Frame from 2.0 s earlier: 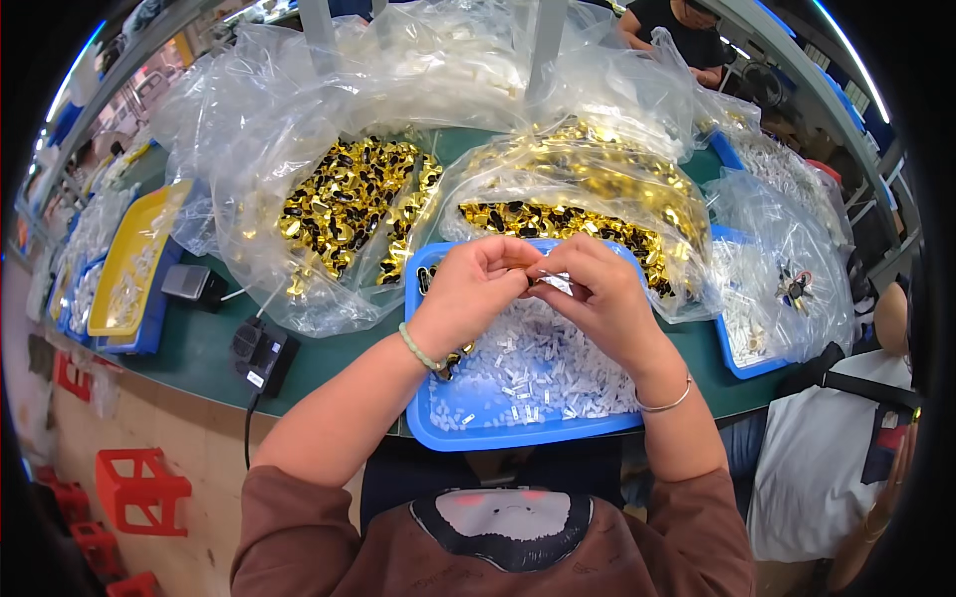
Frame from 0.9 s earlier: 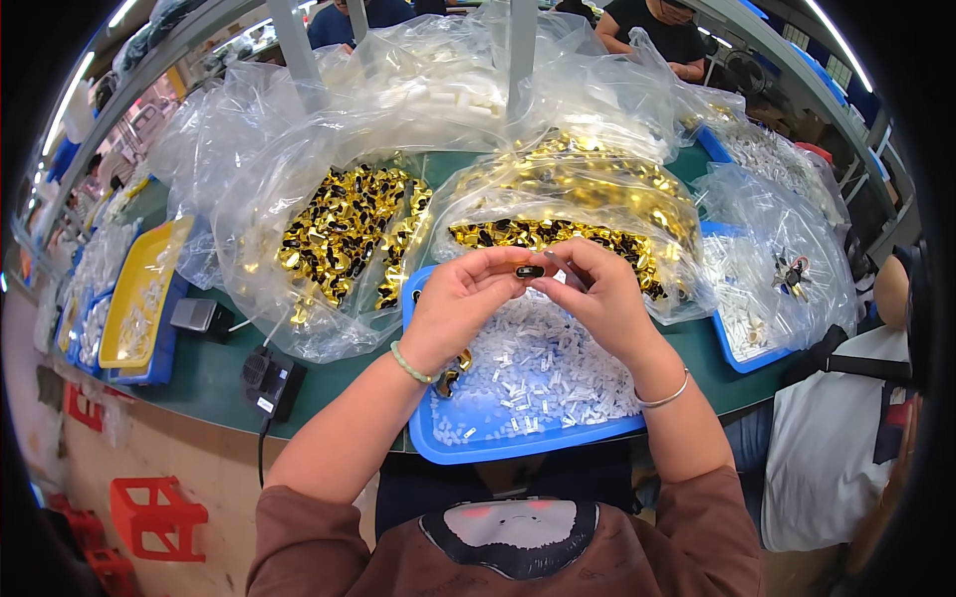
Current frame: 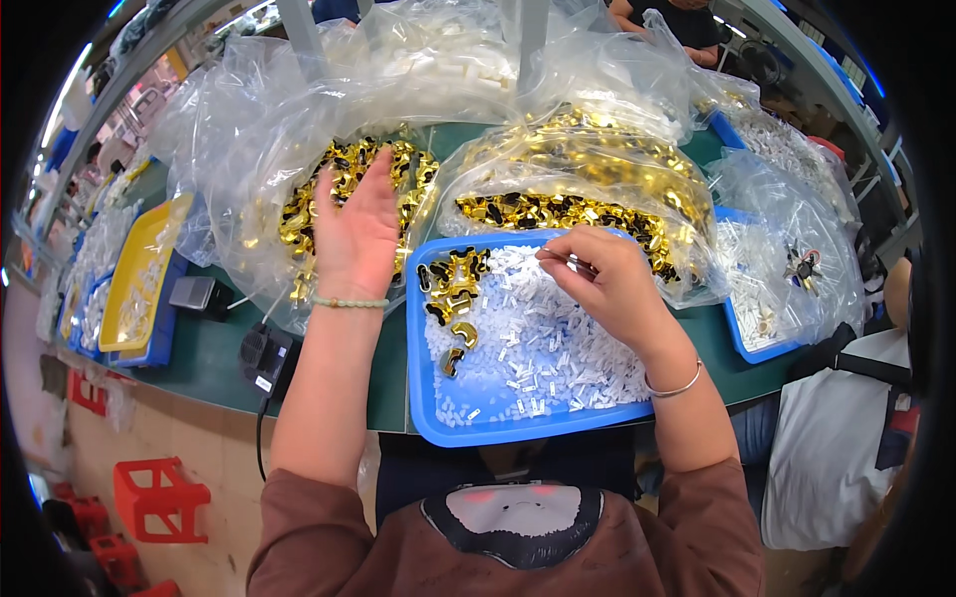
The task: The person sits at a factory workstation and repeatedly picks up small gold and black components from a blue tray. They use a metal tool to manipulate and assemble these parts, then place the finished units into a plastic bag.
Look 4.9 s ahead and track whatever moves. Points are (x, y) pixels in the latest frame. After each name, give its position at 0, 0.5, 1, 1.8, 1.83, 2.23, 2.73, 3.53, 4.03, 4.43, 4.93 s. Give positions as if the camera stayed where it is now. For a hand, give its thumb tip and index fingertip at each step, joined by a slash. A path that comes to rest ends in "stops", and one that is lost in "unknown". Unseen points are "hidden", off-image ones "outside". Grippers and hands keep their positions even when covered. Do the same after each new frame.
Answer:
metal tweezers: (575, 264) (565, 282) (562, 279) (573, 259) (573, 259) (577, 256) (578, 249) (572, 263) (569, 259) (567, 267) (561, 268)
gold and black curved component: (465, 333) (468, 334) (470, 332) (534, 253) (534, 253) (533, 250) (546, 256) (541, 259) stops
left hand: (350, 169)/(377, 157) (470, 355)/(476, 338) (466, 345)/(478, 331) (528, 274)/(535, 234) (529, 274)/(535, 235) (531, 273)/(538, 242) (535, 277)/(545, 261) (536, 277)/(548, 243) stops
right hand: (551, 268)/(555, 260) (557, 294)/(557, 281) (561, 290)/(560, 277) (556, 265)/(559, 257) (556, 265)/(559, 257) (559, 260)/(565, 254) (558, 258)/(563, 253) (556, 268)/(563, 260) (555, 268)/(561, 257) (554, 275)/(560, 265) (548, 266)/(558, 257)

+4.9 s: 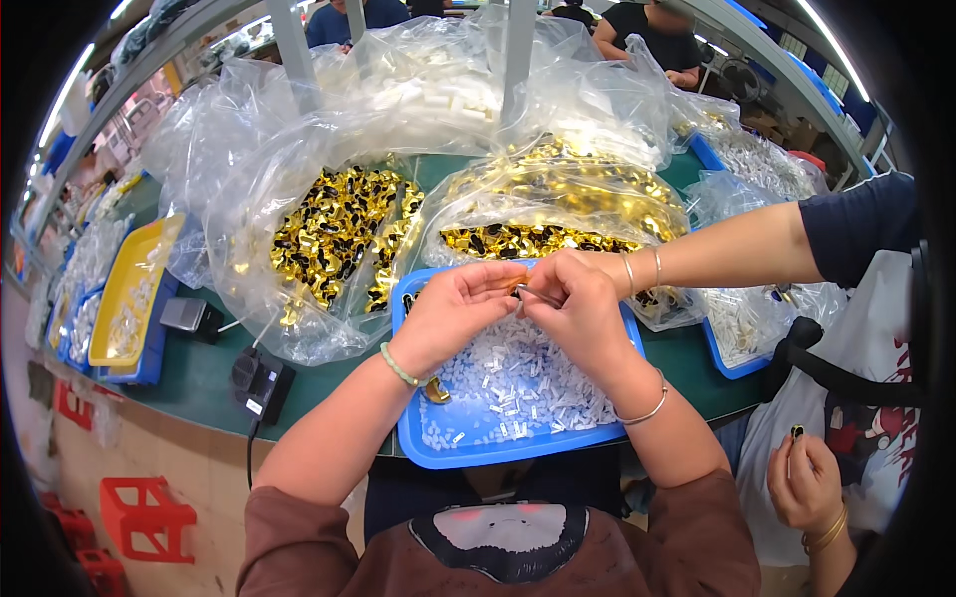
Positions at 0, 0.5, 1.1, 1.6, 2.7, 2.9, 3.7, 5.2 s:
metal tweezers: (541, 296) (548, 281) (543, 287) (536, 292) (544, 295) (543, 292) (608, 244) (538, 276)
gold and black curved component: (518, 291) (514, 284) (514, 288) (508, 290) (511, 283) (506, 278) (493, 272) (488, 264)
left hand: (513, 302)/(523, 270) (507, 285)/(519, 269) (504, 290)/(523, 277) (503, 292)/(526, 278) (499, 283)/(517, 268) (493, 277)/(517, 260) (484, 274)/(505, 255) (481, 269)/(497, 247)
right hand: (529, 294)/(538, 285) (526, 291)/(524, 278) (526, 293)/(523, 275) (517, 299)/(519, 285) (520, 304)/(525, 277) (525, 299)/(528, 272) (596, 238)/(575, 231) (544, 286)/(542, 270)

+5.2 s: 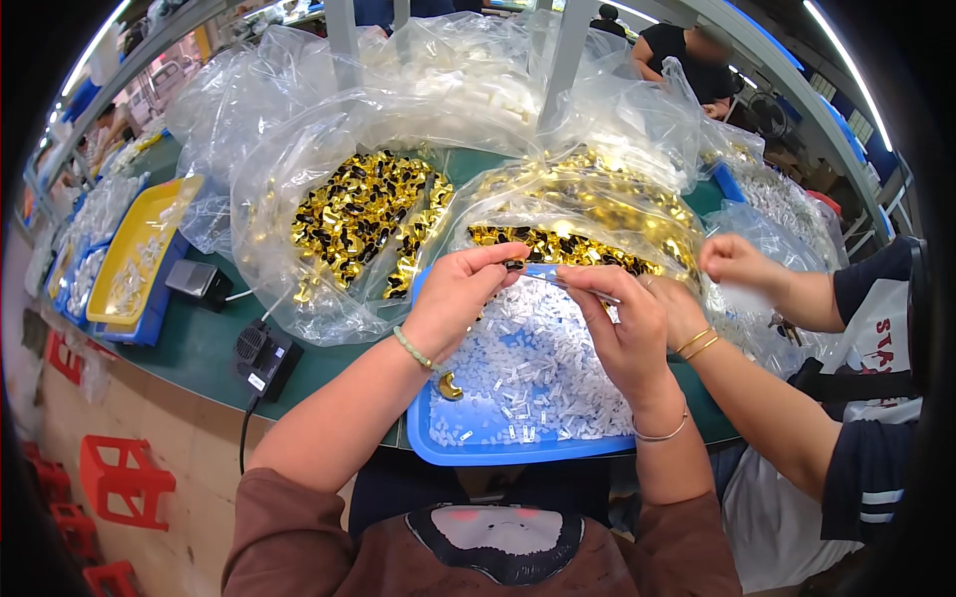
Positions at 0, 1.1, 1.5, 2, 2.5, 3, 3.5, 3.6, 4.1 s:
metal tweezers: (568, 282) (563, 281) (547, 284) (536, 290) (543, 287) (574, 284) (572, 281) (568, 279) (639, 257)
right hand: (571, 293)/(573, 277) (571, 296)/(575, 282) (567, 301)/(571, 291) (557, 319)/(553, 304) (562, 313)/(561, 301) (587, 296)/(595, 287) (578, 289)/(589, 273) (585, 283)/(595, 266) (653, 241)/(634, 235)

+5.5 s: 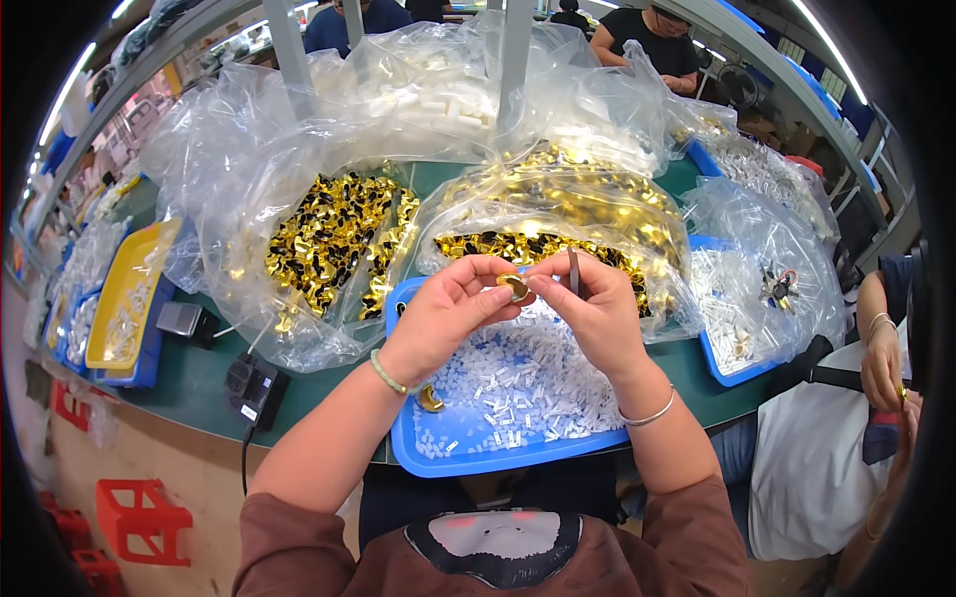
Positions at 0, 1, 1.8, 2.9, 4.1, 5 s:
metal tweezers: (574, 272) hidden (598, 277) (524, 334) (551, 284) (533, 289)
gold and black curved component: (514, 287) (509, 284) (340, 210) hidden hidden hidden
gold and black curved component: (429, 401) (429, 401) (429, 401) hidden (510, 289) (509, 292)
left hand: (503, 289)/(512, 267) (503, 297)/(505, 269) (333, 216)/(347, 202) (428, 402)/(436, 389) (504, 301)/(514, 274) (507, 306)/(512, 267)
right hand: (533, 284)/(531, 281) (535, 293)/(534, 282) (565, 272)/(542, 249) (518, 340)/(516, 330) (536, 292)/(540, 288) (524, 300)/(533, 293)

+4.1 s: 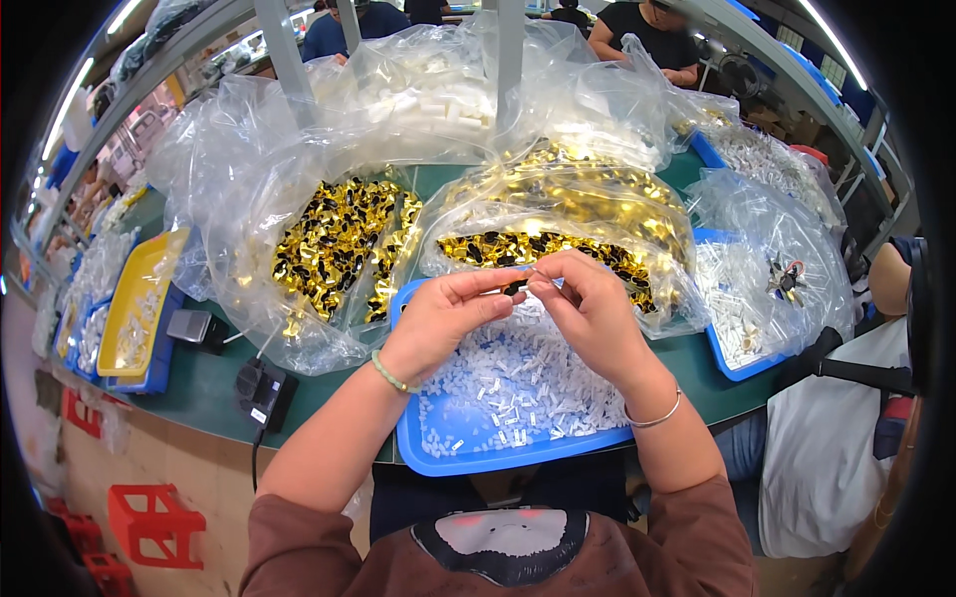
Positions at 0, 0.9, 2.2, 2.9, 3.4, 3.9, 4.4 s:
metal tweezers: (553, 282) (536, 287) (542, 287) (569, 298) (559, 300) hidden hidden
gold and black curved component: (512, 288) (512, 291) (508, 293) (483, 286) (496, 278) (497, 275) (501, 294)
left hand: (507, 300)/(517, 273) (510, 305)/(515, 266) (497, 293)/(510, 278) (480, 285)/(498, 271) (496, 287)/(508, 263) (499, 288)/(509, 259) (493, 291)/(507, 279)
right hand: (539, 290)/(542, 286) (527, 299)/(535, 291) (537, 296)/(525, 278) (588, 304)/(583, 293) (578, 308)/(570, 297) (584, 280)/(579, 260) (530, 312)/(517, 276)

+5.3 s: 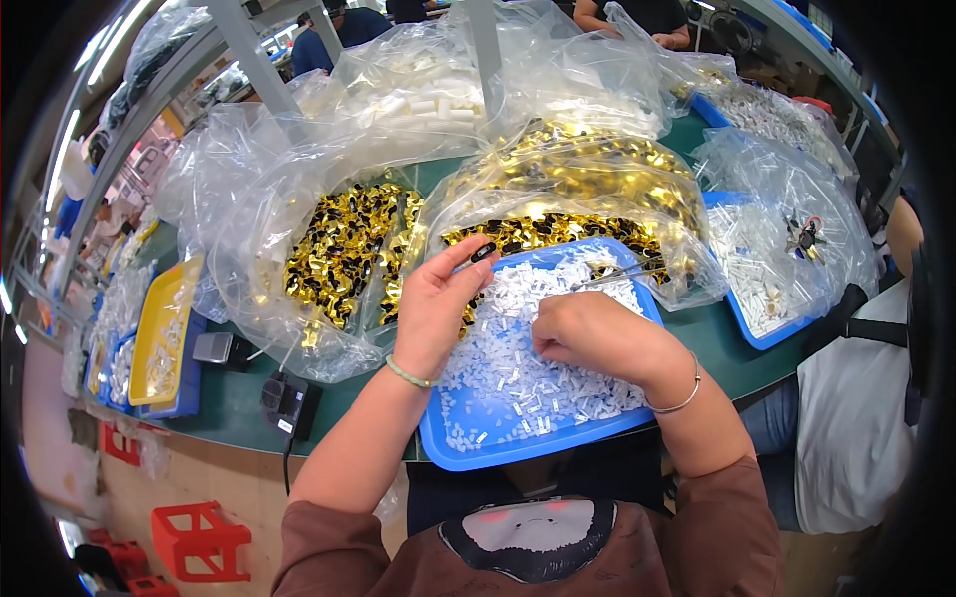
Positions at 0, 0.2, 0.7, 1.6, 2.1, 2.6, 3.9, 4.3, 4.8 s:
metal tweezers: (617, 275) (617, 275) (617, 275) hidden hidden hidden (582, 283) (587, 282) hidden
gold and black curved component: (482, 252) (490, 253) (493, 254) (514, 272) (518, 274) (517, 274) hidden hidden hidden
gold and black curved component: hidden hidden hidden hidden hidden hidden hidden (442, 353) (506, 288)
left hand: (486, 266)/(483, 238) (477, 258)/(486, 240) (483, 262)/(492, 241) (511, 283)/(513, 256) (517, 290)/(514, 262) (518, 289)/(512, 267) (446, 328)/(454, 304) (447, 368)/(453, 348) (510, 300)/(512, 275)
right hand: (549, 352)/(550, 346) (543, 345)/(545, 338) (543, 354)/(544, 346) (541, 275)/(535, 259) (544, 276)/(543, 261) (543, 284)/(548, 269) (604, 277)/(602, 271) (611, 271)/(609, 266) (565, 262)/(565, 277)

